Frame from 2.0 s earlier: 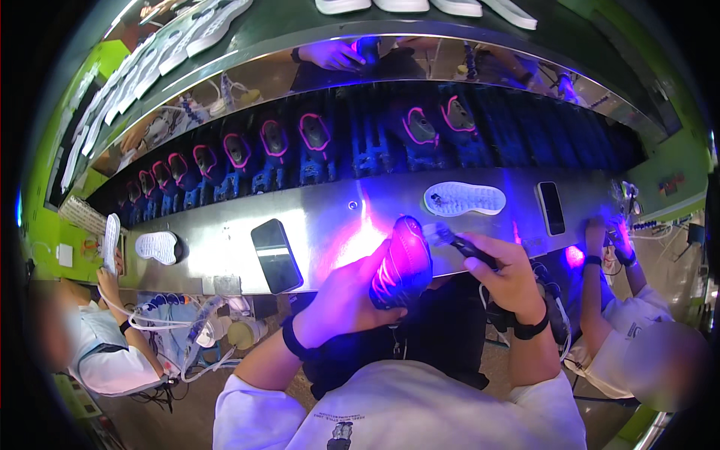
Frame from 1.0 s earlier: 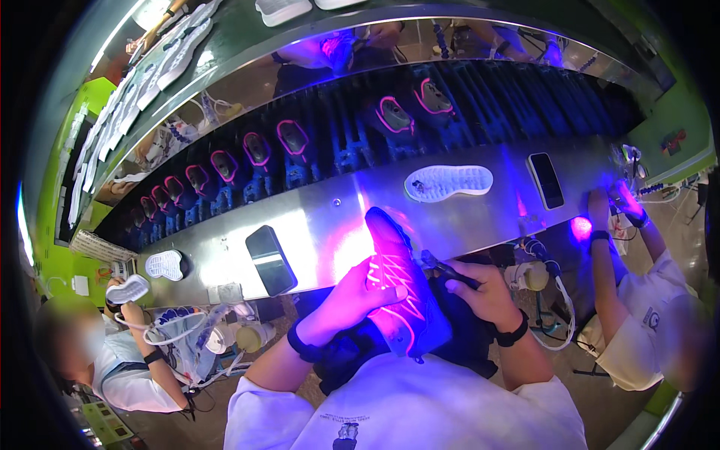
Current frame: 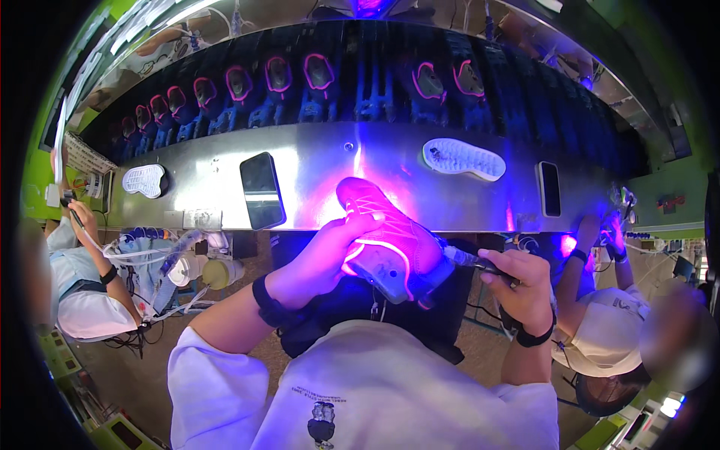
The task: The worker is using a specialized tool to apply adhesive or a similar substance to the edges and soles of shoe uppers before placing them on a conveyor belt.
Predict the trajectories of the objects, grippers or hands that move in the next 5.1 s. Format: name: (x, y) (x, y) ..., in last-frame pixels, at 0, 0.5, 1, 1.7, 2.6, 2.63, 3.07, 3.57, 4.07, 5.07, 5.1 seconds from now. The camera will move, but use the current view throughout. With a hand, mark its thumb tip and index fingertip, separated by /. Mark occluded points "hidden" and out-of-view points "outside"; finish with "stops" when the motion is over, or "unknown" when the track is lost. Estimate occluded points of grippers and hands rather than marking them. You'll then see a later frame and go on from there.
black glue brush with hose: (479, 264) (486, 253) (462, 252) (464, 256) (484, 193) (482, 193) (477, 194) (476, 191) (460, 204) (409, 247) (409, 247)
dark shoe upper with pink trim: (390, 240) (403, 247) (385, 250) (398, 253) (344, 90) (345, 87) (348, 90) (357, 85) (370, 77) stops
dark shoe upper with pink trim: (469, 83) (469, 83) (469, 83) (469, 83) (469, 83) (469, 83) (469, 83) (464, 86) (369, 173) (356, 253) (356, 253)
left hand: (377, 217)/(389, 219) (372, 223)/(405, 235) (359, 234)/(408, 253) (364, 226)/(404, 235) (378, 64)/(364, 69) (376, 63)/(363, 69) (419, 55)/(408, 46) (462, 66)/(451, 70) (385, 206)/(371, 155) (361, 298)/(367, 271) (361, 298)/(367, 271)
right hand: (484, 278)/(481, 251) (491, 264)/(492, 235) (458, 264)/(454, 236) (457, 261)/(454, 238) (475, 205)/(477, 191) (473, 205)/(475, 191) (466, 211)/(473, 194) (467, 205)/(472, 191) (454, 218)/(461, 195) (407, 258)/(402, 237) (406, 259)/(402, 238)

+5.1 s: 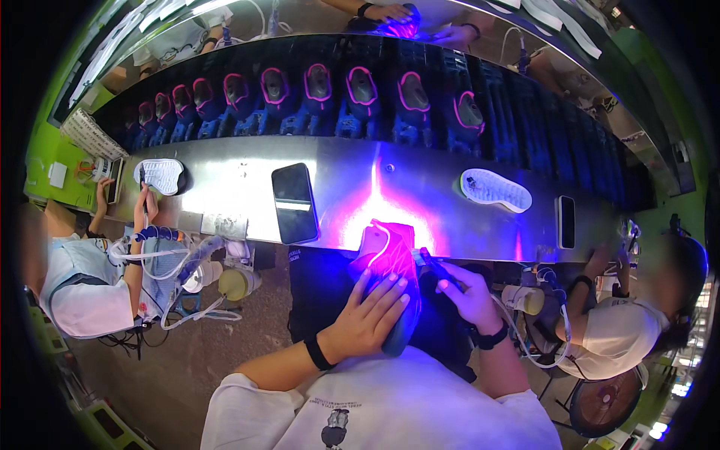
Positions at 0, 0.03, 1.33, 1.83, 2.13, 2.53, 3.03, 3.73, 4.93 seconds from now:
black glue brush with hose: (441, 272) (441, 273) (488, 328) (512, 280) (499, 252) (500, 247) (499, 266) (488, 299) (513, 304)
dark shoe upper with pink trim: (390, 276) (390, 276) (439, 266) (452, 234) (447, 212) (430, 250) (438, 265) (447, 280) (448, 260)
left hand: (393, 321)/(404, 295) (393, 321)/(404, 295) (459, 295)/(460, 243) (470, 265)/(472, 203) (425, 245)/(439, 180) (417, 296)/(425, 228) (438, 313)/(444, 252) (449, 282)/(444, 247) (451, 248)/(443, 227)
right hand: (438, 283)/(434, 262) (438, 284)/(434, 263) (477, 337)/(480, 313) (508, 295)/(512, 268) (489, 265)/(487, 245) (498, 263)/(496, 230) (496, 280)/(495, 252) (484, 311)/(482, 289) (510, 318)/(510, 296)

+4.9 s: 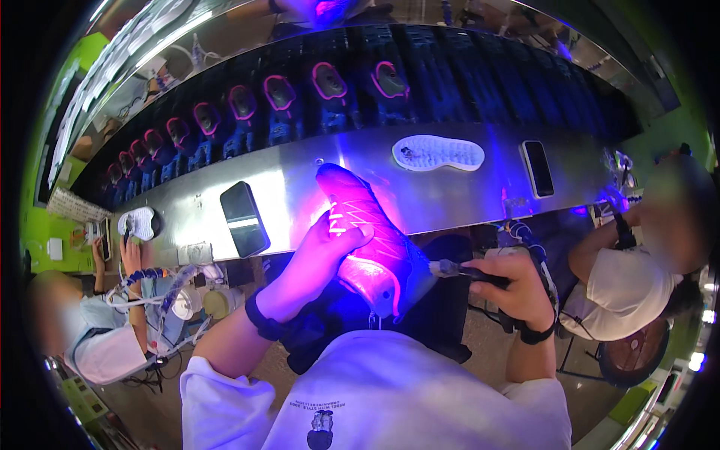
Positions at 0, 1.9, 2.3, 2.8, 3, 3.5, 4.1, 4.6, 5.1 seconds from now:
black glue brush with hose: (472, 273) (423, 216) (425, 246) (466, 257) (461, 254) (450, 259) (454, 278) (475, 175) (472, 175)
dark shoe upper with pink trim: (371, 242) (361, 259) (325, 207) (346, 224) (350, 226) (345, 225) (328, 220) (318, 185) (416, 85)
left hand: (370, 229)/(369, 208) (331, 249)/(361, 233) (331, 252)/(302, 182) (326, 235)/(350, 240) (331, 242)/(362, 255) (334, 243)/(360, 246) (325, 243)/(347, 247) (323, 228)/(303, 157) (423, 56)/(404, 53)
right hand: (472, 290)/(466, 266) (423, 235)/(419, 207) (420, 264)/(418, 230) (464, 274)/(463, 237) (462, 269)/(461, 233) (455, 275)/(449, 244) (454, 292)/(442, 264) (471, 195)/(471, 176) (459, 194)/(464, 175)

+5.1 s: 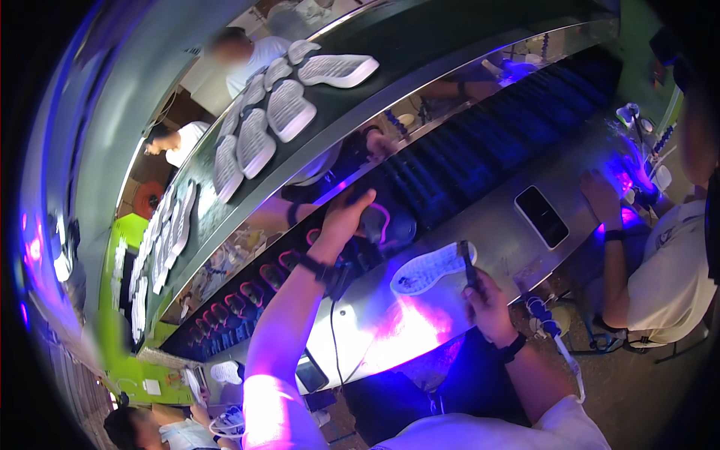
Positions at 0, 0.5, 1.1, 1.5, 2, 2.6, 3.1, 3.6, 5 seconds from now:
black glue brush with hose: (470, 271) (457, 277) (453, 280) (453, 286) stops
dark shoe upper with pink trim: (380, 223) (403, 192) (409, 192) stops
left hand: (373, 191)/(364, 190) (393, 164)/(373, 171) (373, 325)/(371, 339) (376, 309)/(376, 308) (374, 309)/(379, 310) (387, 314)/(388, 318) (371, 314)/(380, 326) (371, 315)/(381, 328) (388, 316)/(386, 315)
right hand: (467, 292)/(468, 269) (454, 302)/(458, 277) (453, 297)/(459, 277) (387, 327)/(384, 317) (382, 326)/(379, 316) (397, 328)/(389, 310) (393, 322)/(389, 308) (394, 333)/(385, 321) (412, 308)/(406, 298)

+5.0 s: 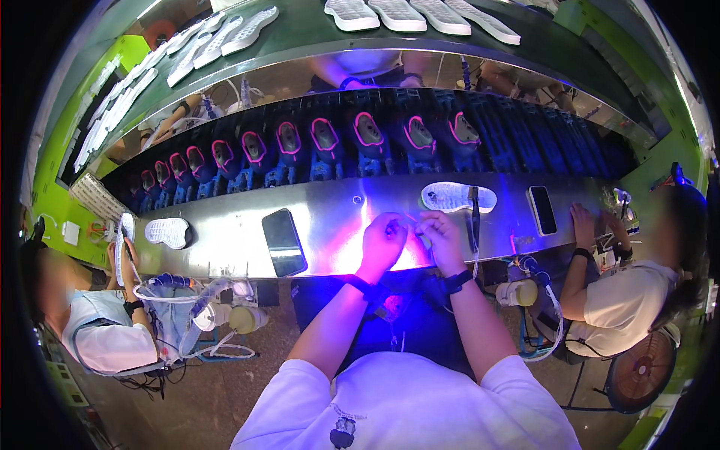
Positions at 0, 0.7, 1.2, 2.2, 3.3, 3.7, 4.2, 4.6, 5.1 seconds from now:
left hand: (402, 221)/(397, 222) (416, 231)/(411, 229) (416, 231)/(410, 231) (412, 229)/(409, 224) (411, 227)/(406, 224) stops
right hand: (420, 226)/(418, 216) (424, 226)/(420, 216) (426, 227)/(422, 216) (422, 229)/(420, 218) (418, 233)/(414, 220) (416, 232)/(413, 222) (413, 233)/(412, 226) stops

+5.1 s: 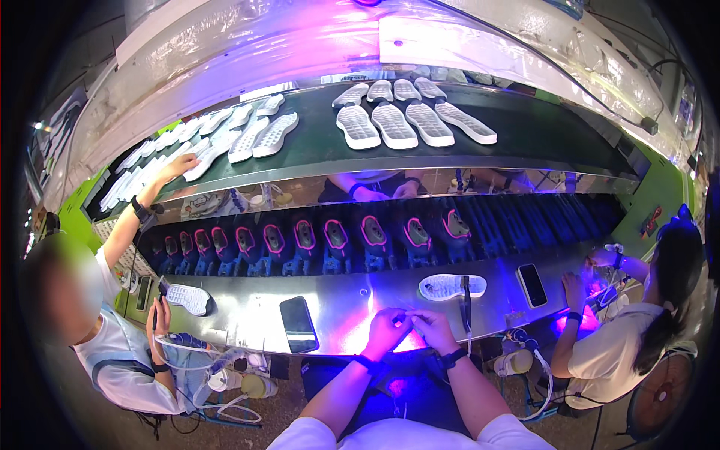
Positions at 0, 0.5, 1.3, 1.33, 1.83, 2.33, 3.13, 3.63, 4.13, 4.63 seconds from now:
left hand: (412, 318)/(406, 315) (414, 318)/(409, 312) (417, 323)/(411, 310) (417, 323)/(411, 311) (417, 321)/(411, 314) (421, 322)/(411, 316) (419, 323)/(415, 311) (419, 320)/(415, 313) (408, 310)/(402, 291) (416, 310)/(407, 292)
right hand: (411, 319)/(408, 315) (410, 319)/(406, 318) (403, 329)/(407, 329) (403, 328)/(408, 330) (407, 323)/(413, 329) (416, 313)/(417, 324) (411, 321)/(413, 325) (426, 313)/(426, 321) (407, 311)/(407, 295) (414, 310)/(409, 295)

